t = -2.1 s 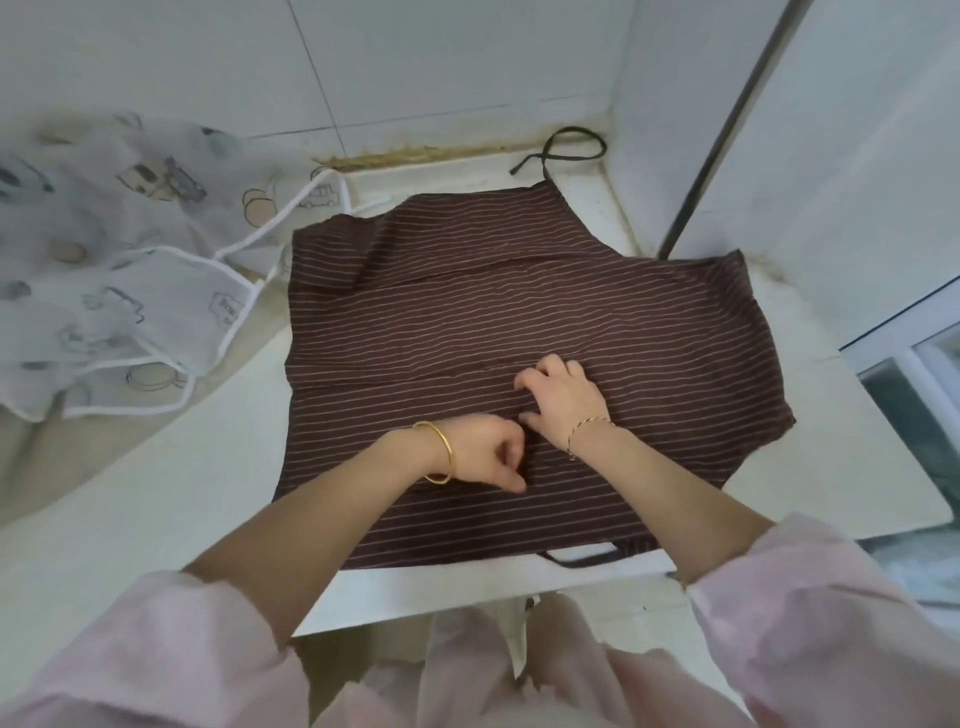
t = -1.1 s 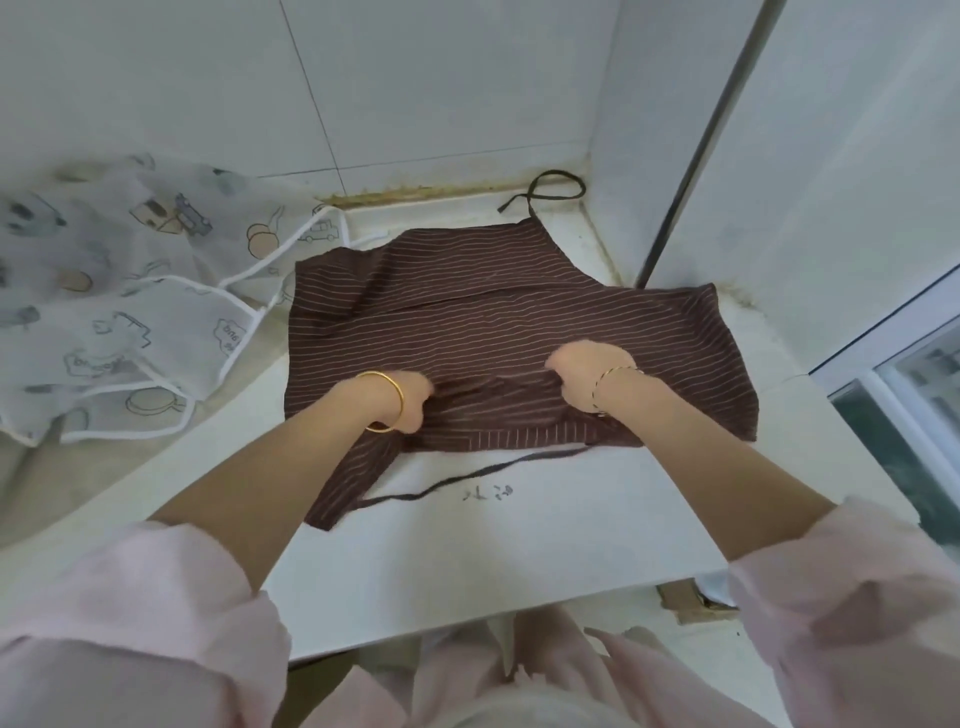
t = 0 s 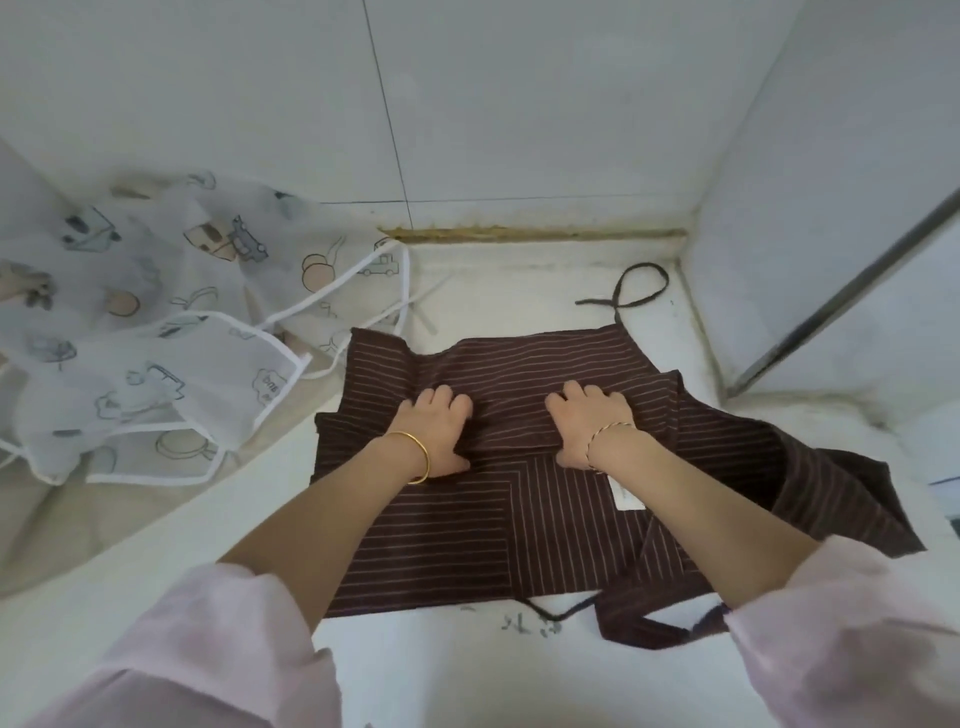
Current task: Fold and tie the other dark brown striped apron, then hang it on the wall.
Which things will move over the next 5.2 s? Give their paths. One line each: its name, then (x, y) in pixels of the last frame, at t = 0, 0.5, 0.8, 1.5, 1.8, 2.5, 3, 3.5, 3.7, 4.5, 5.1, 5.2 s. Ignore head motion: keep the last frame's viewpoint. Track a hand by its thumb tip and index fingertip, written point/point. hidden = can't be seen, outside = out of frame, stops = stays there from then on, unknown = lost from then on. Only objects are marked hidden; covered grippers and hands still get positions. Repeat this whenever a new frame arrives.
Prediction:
dark brown striped apron: (547, 480) (554, 519) (551, 510) (550, 503) (553, 504) (545, 520) (546, 526) (547, 513) (543, 518) (550, 510) stops
left hand: (470, 460)/(466, 410) (410, 434)/(409, 428) (397, 390)/(394, 381) (357, 379)/(350, 363) (467, 423)/(457, 405) (532, 432)/(541, 393) (534, 452)/(552, 380) (538, 423)/(542, 376) (510, 426)/(508, 411) (438, 448)/(433, 407) (557, 431)/(563, 399) (578, 426)/(586, 391)
right hand: (561, 451)/(551, 399) (607, 428)/(584, 420) (575, 390)/(563, 369) (563, 369)/(555, 351) (501, 408)/(491, 390) (582, 414)/(583, 409) (545, 463)/(552, 477) (601, 362)/(588, 351) (534, 417)/(531, 390) (521, 470)/(526, 436) (626, 457)/(626, 420) (611, 451)/(629, 404)

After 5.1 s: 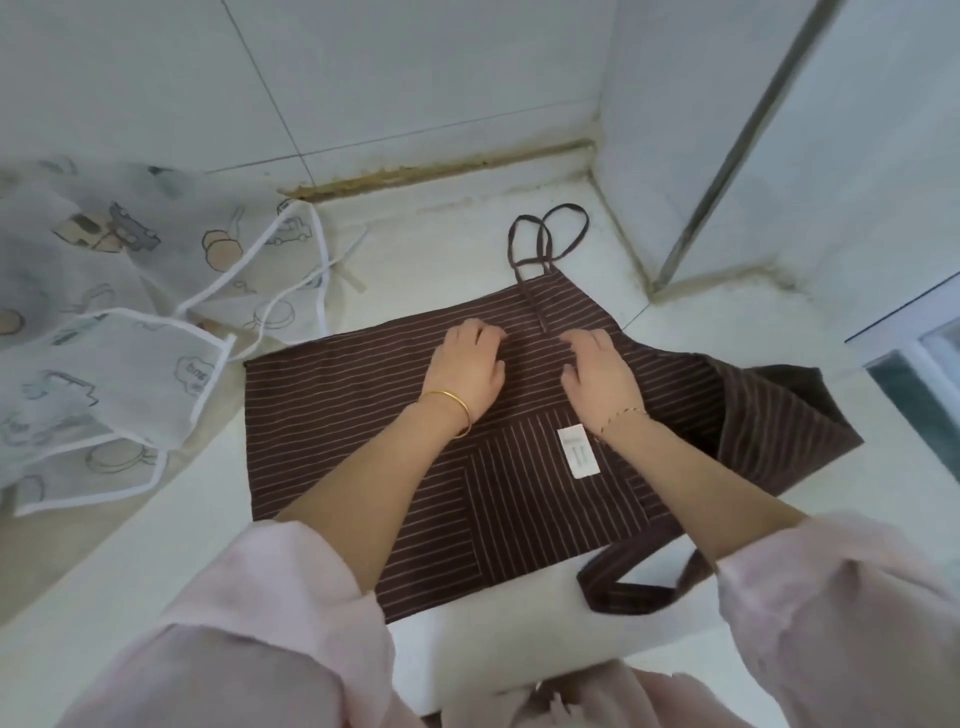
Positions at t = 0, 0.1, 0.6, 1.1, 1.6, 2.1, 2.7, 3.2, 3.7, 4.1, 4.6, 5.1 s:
dark brown striped apron: (518, 435) (518, 435) (510, 439) (514, 444) (513, 434) (495, 419) (491, 418) (508, 433) (527, 433) (544, 439) (540, 438) (533, 437)
left hand: (500, 355)/(500, 324) (520, 346)/(522, 312) (517, 258)/(510, 240) (531, 257)/(521, 253) (513, 222)/(502, 199) (607, 366)/(608, 351) (757, 503)/(746, 507) (796, 468)/(771, 445) (799, 384)/(802, 393) (788, 380)/(815, 377) (844, 372)/(875, 375) (850, 364)/(857, 355)
right hand: (569, 364)/(564, 331) (556, 363)/(565, 316) (545, 378)/(559, 308) (549, 376)/(559, 305) (547, 375)/(559, 305) (708, 359)/(689, 345) (813, 429)/(828, 409) (815, 422)/(813, 424) (824, 402)/(822, 397) (861, 308)/(857, 283) (817, 379)/(826, 364) (851, 362)/(830, 378)

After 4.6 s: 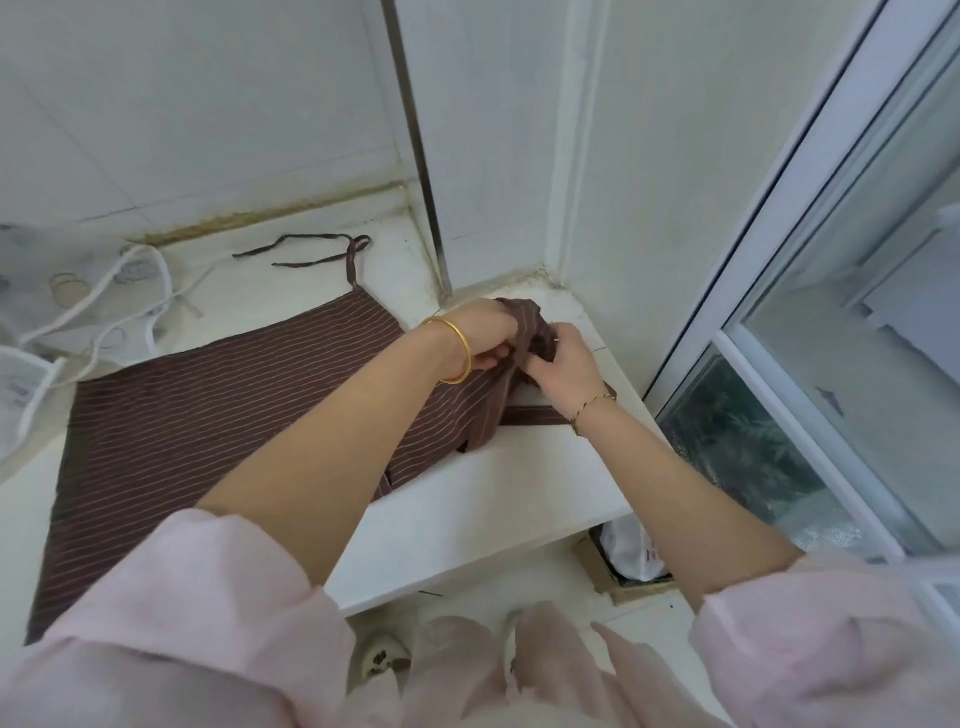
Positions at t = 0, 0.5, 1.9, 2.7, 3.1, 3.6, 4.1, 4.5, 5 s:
dark brown striped apron: (293, 420) (292, 422) (293, 414) (308, 417) (320, 411) (317, 416) (312, 418) (310, 418) (327, 410)
left hand: (509, 339)/(527, 339) (518, 333)/(533, 327) (488, 359)/(493, 356) (551, 383)/(563, 348) (604, 439)/(572, 356) (554, 379)/(550, 344) (565, 373)/(569, 342) (595, 397)/(588, 369) (567, 362)/(549, 347)
right hand: (508, 350)/(529, 339) (544, 336)/(528, 350) (550, 403)/(549, 399) (636, 370)/(636, 383) (613, 384)/(606, 386) (641, 351)/(622, 340) (579, 357)/(583, 337) (660, 369)/(641, 364) (610, 348)/(608, 371)

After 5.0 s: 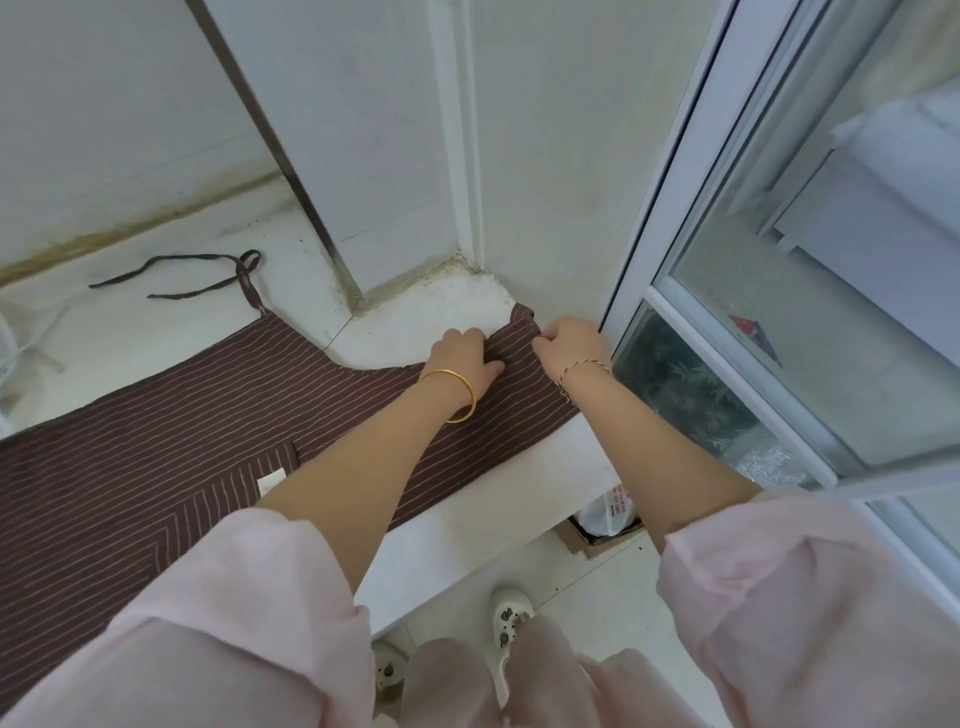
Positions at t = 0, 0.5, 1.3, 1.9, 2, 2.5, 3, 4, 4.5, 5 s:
dark brown striped apron: (233, 465) (233, 454) (251, 455) (247, 468) (247, 461) (238, 476) (244, 481) (219, 484) (242, 476) (237, 484)
left hand: (498, 357)/(478, 341) (495, 339)/(508, 341) (507, 335)/(499, 303) (449, 359)/(458, 337) (427, 342)/(427, 319) (357, 379)/(358, 367) (401, 394)/(409, 357) (332, 408)/(341, 393) (107, 406)/(113, 382) (107, 424)/(91, 400)
right hand: (542, 334)/(542, 359) (524, 308)/(515, 321) (552, 262)/(556, 258) (498, 359)/(488, 348) (510, 358)/(499, 351) (518, 357)/(513, 335) (509, 366)/(503, 350) (387, 417)/(374, 398) (246, 363)/(229, 343) (228, 363)/(214, 348)

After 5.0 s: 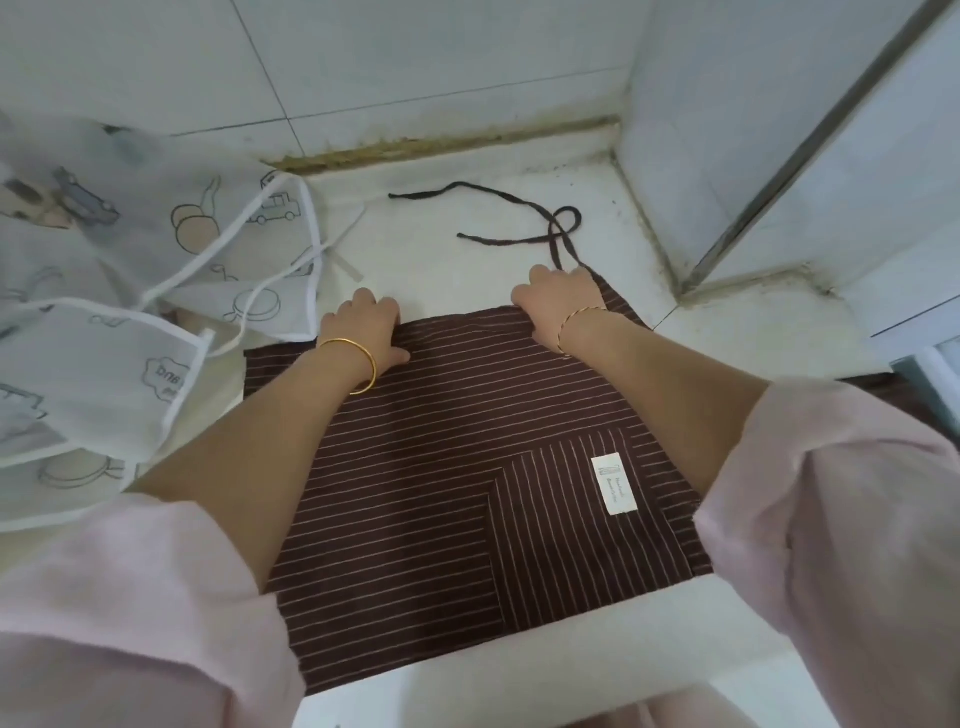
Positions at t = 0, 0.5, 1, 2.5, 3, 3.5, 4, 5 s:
dark brown striped apron: (525, 450) (559, 477) (604, 527) (564, 478) (577, 467) (597, 452) (573, 465) (633, 468)
left hand: (407, 351)/(389, 320) (358, 386)/(376, 359) (439, 610)/(435, 591) (485, 559)/(496, 512) (531, 485)/(556, 441) (607, 450)/(599, 401) (370, 453)/(325, 430) (633, 346)/(632, 364)
right hand: (543, 321)/(523, 299) (641, 359)/(608, 359) (657, 560)/(638, 503) (550, 527)/(553, 476) (678, 522)/(678, 465) (726, 518)/(709, 484) (511, 530)/(509, 429) (587, 482)/(578, 465)

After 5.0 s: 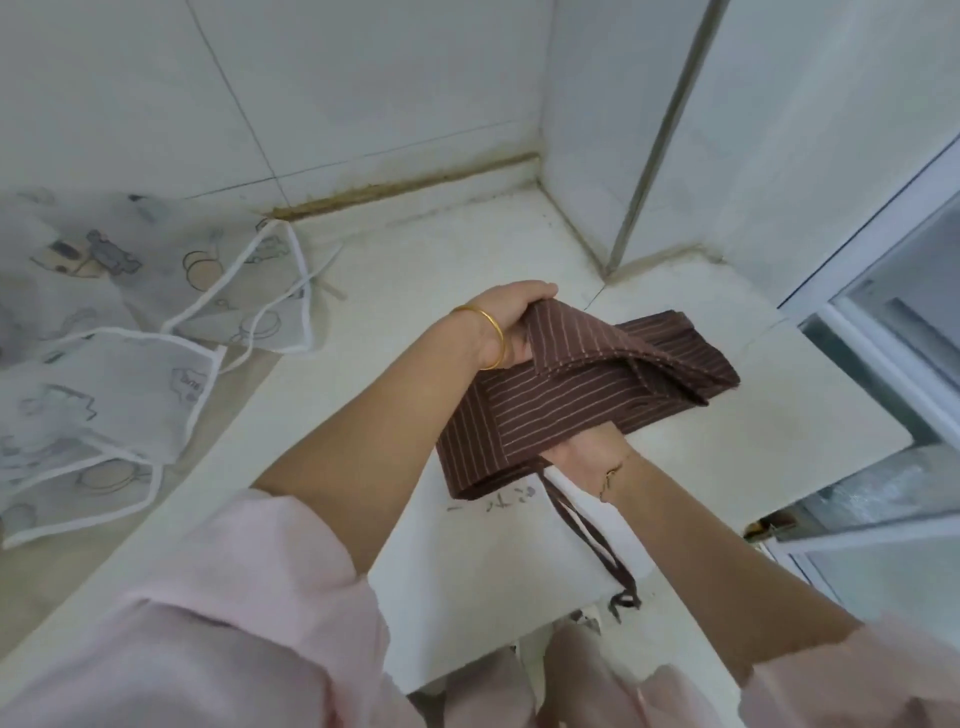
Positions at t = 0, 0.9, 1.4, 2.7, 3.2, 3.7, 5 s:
dark brown striped apron: (578, 390) (527, 466) (502, 434) (491, 370) (494, 374) (489, 376) (484, 363)
left hand: (558, 294)/(560, 305) (446, 410)/(426, 439) (413, 329)/(400, 335) (416, 279)/(395, 268) (483, 318)/(472, 284) (475, 308)/(455, 274) (498, 478)/(484, 437)
right hand: (549, 420)/(538, 403) (525, 379)/(523, 381) (509, 337)/(515, 334) (507, 279)/(516, 289) (512, 290)/(522, 281) (513, 366)/(505, 331) (551, 353)/(519, 344)

